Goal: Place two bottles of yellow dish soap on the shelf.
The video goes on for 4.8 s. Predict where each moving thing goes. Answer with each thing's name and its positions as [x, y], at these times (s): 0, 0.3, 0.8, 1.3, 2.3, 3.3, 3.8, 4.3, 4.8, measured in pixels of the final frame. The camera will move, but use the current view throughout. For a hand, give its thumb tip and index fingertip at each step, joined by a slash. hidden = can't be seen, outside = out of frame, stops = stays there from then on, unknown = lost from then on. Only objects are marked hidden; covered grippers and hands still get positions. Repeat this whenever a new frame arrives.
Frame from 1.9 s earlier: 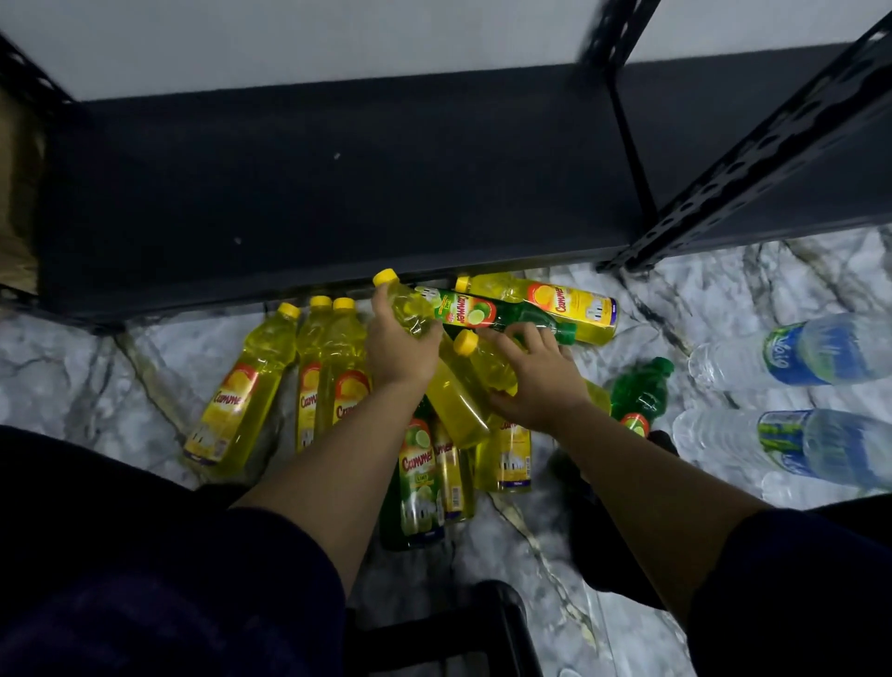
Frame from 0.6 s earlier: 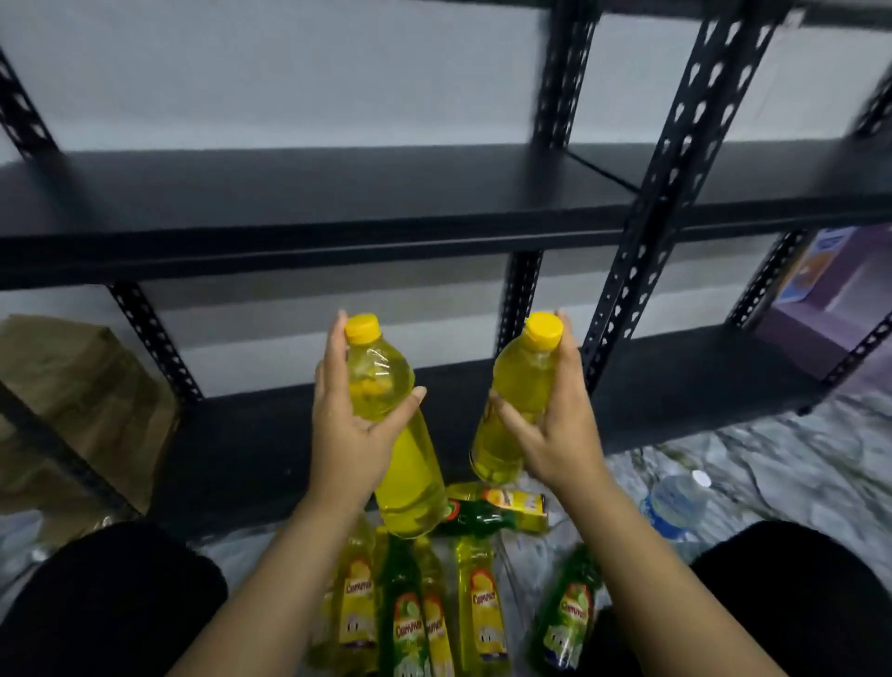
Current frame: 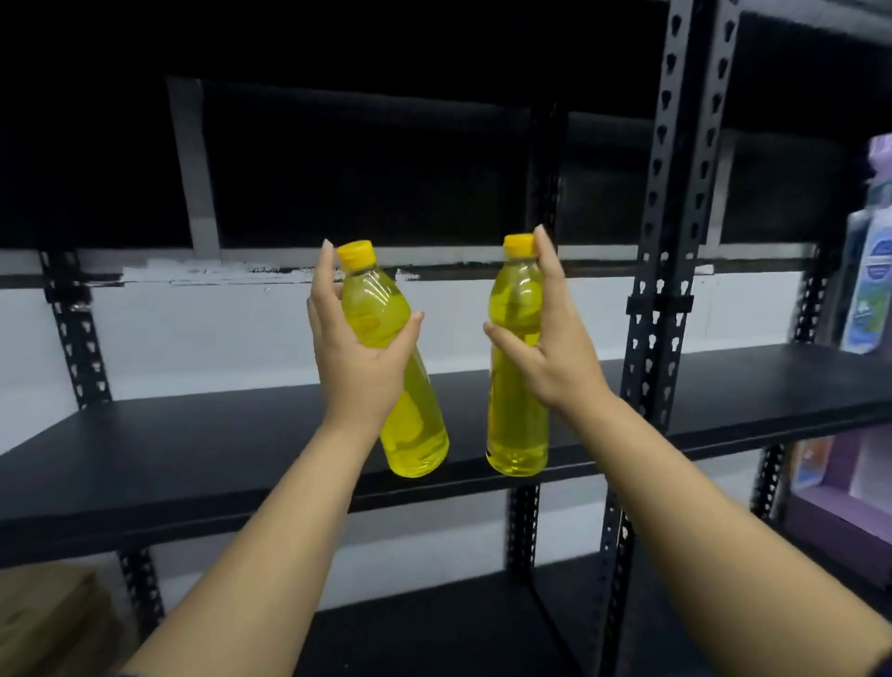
yellow dish soap bottle: [394, 360] [406, 362] [418, 350] [429, 349] [450, 318] [471, 314] [472, 317] [478, 316] [480, 316]
yellow dish soap bottle: [519, 356] [506, 363] [496, 349] [513, 348] [507, 319] stops
left hand: [419, 313]/[328, 247] [433, 322]/[363, 271] [424, 375]/[386, 330] [451, 370]/[416, 311] [467, 343]/[448, 306] [469, 358]/[477, 319] [470, 367]/[472, 317] [470, 369]/[477, 316] [481, 367]/[476, 314]
right hand: [489, 321]/[544, 229] [484, 327]/[529, 258] [477, 364]/[526, 310] [478, 359]/[531, 301] [490, 331]/[518, 297] [498, 366]/[509, 312] [498, 369]/[515, 313] [498, 365]/[527, 317] [504, 363]/[525, 316]

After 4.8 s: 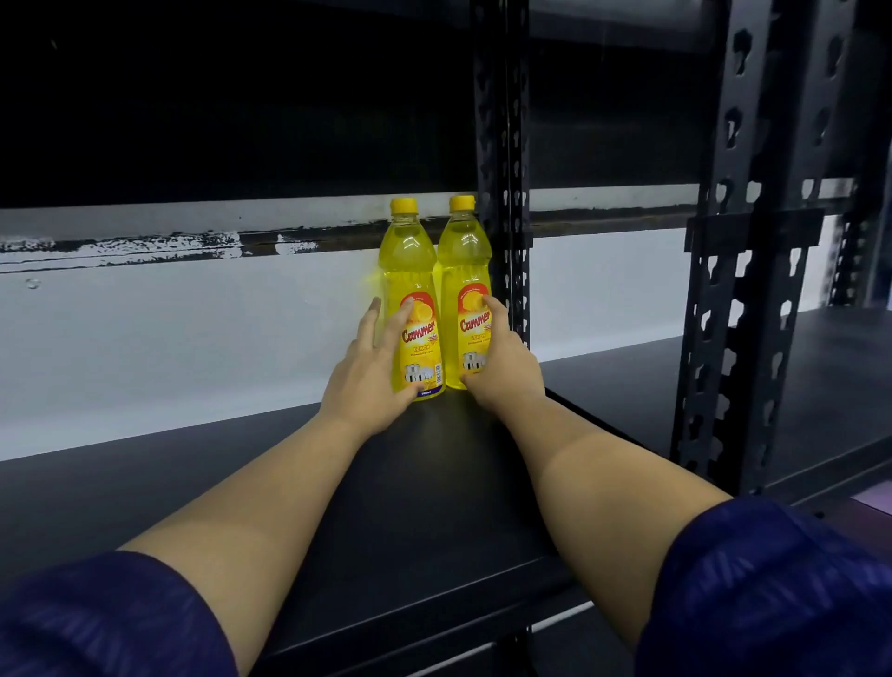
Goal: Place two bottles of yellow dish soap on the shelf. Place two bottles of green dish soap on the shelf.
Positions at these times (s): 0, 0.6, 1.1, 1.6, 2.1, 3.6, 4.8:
left hand: [425, 383]/[407, 298] [416, 385]/[398, 299] [417, 383]/[401, 295] [367, 464]/[318, 464] unknown
right hand: [462, 372]/[488, 296] [465, 374]/[468, 287] [461, 375]/[451, 293] [453, 456]/[468, 390] unknown

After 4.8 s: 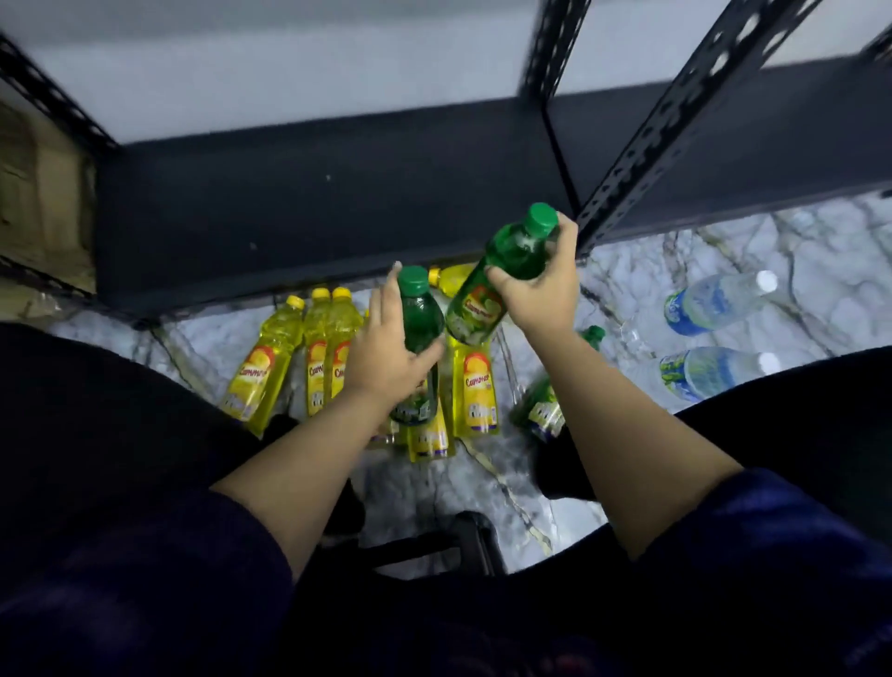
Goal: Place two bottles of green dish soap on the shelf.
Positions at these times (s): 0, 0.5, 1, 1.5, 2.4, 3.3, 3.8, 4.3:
green dish soap bottle: [499, 276] outside hidden hidden hidden hidden hidden hidden

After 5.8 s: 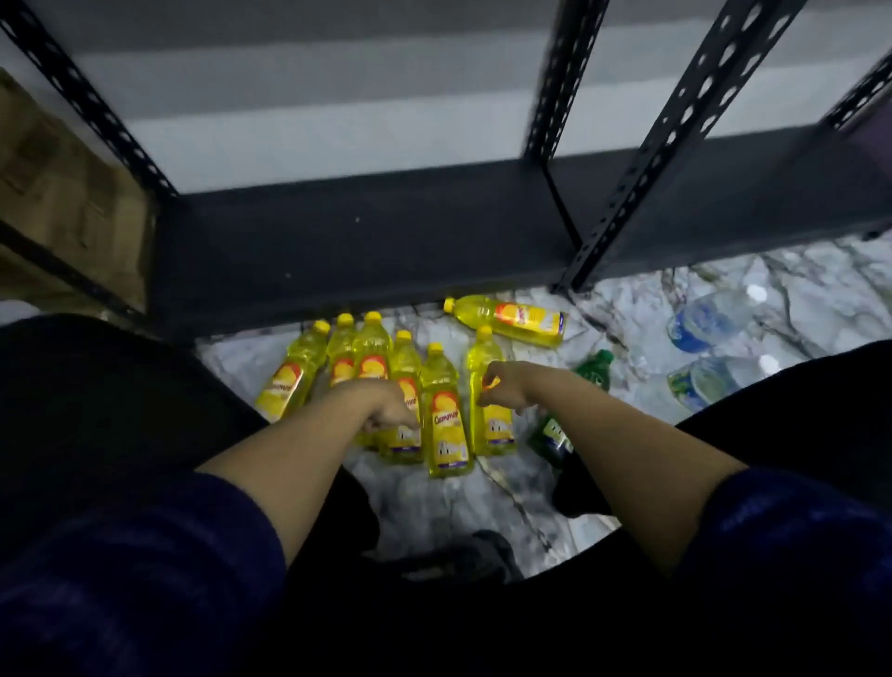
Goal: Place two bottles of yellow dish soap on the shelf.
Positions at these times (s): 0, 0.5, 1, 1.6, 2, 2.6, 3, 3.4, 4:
yellow dish soap bottle: [443, 412] [443, 412] [447, 405] [452, 402] [457, 377] [454, 266] outside hidden outside
yellow dish soap bottle: [489, 392] [489, 392] [496, 389] [502, 388] [513, 373] [575, 237] outside hidden outside
left hand: [424, 422]/[391, 424] [447, 389]/[423, 365] [463, 389]/[430, 359] [475, 384]/[442, 353] [478, 363]/[451, 325] [475, 242]/[421, 174] outside unknown
right hand: [474, 397]/[489, 377] [466, 391]/[499, 350] [475, 397]/[513, 354] [483, 395]/[517, 350] [495, 382]/[532, 335] [545, 257]/[624, 170] outside unknown

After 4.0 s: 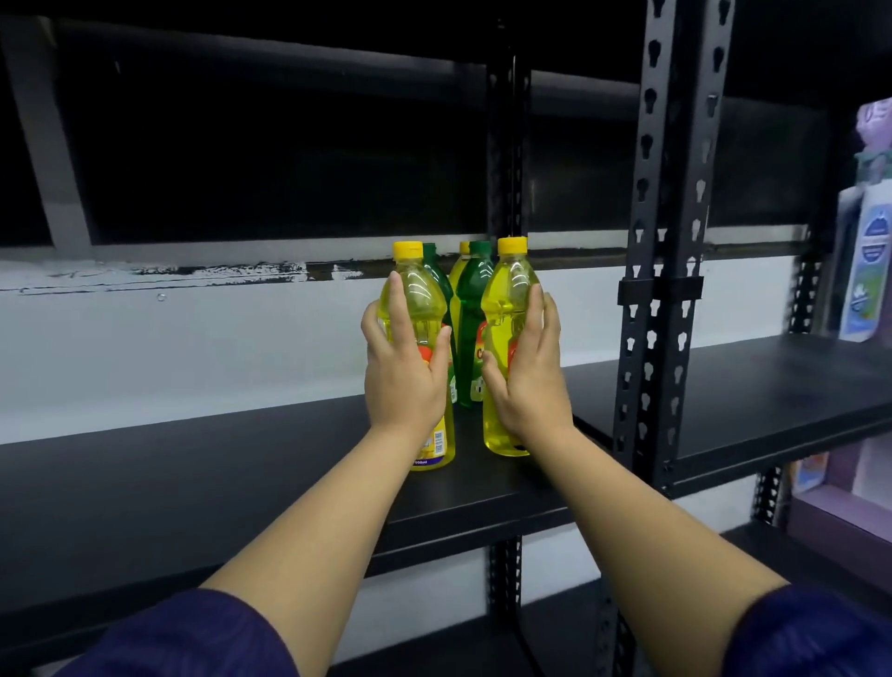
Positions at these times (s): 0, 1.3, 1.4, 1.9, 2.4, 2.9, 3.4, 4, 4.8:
yellow dish soap bottle: [420, 356] [444, 337] stops
yellow dish soap bottle: [511, 348] [499, 332] stops
left hand: [446, 326]/[394, 275] [468, 382]/[425, 316] [456, 398]/[418, 336] outside outside outside outside outside outside
right hand: [486, 349]/[538, 286] [486, 367]/[519, 316] [489, 389]/[520, 335] outside outside outside outside outside outside

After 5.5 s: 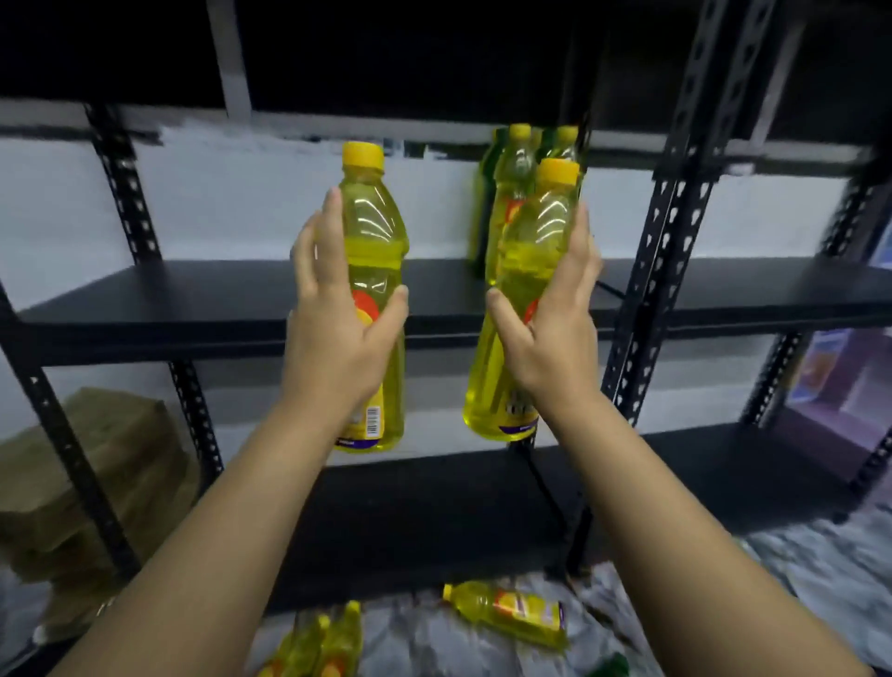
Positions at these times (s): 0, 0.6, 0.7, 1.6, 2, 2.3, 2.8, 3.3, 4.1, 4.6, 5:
yellow dish soap bottle: [367, 297] [387, 182] [384, 197] [397, 195] [407, 192] [408, 193] [415, 192] [415, 191] [415, 213] hidden hidden
yellow dish soap bottle: [527, 300] [486, 184] [484, 204] [450, 199] [449, 193] [449, 195] [454, 192] [453, 192] [451, 213] hidden hidden
left hand: [402, 287]/[332, 192] [412, 167]/[363, 101] [409, 189]/[364, 130] [418, 191]/[380, 151] [420, 220]/[396, 178] [417, 240]/[397, 180] [421, 252]/[410, 183] [416, 248]/[408, 187] [375, 364]/[362, 352] [302, 658]/[289, 659] [312, 667]/outside
right hand: [494, 290]/[582, 207] [458, 177]/[507, 98] [458, 199]/[505, 131] [429, 198]/[466, 155] [429, 222]/[449, 179] [438, 249]/[446, 183] [449, 250]/[447, 188] [439, 254]/[452, 194] [431, 406]/[446, 362] outside/[400, 646] outside

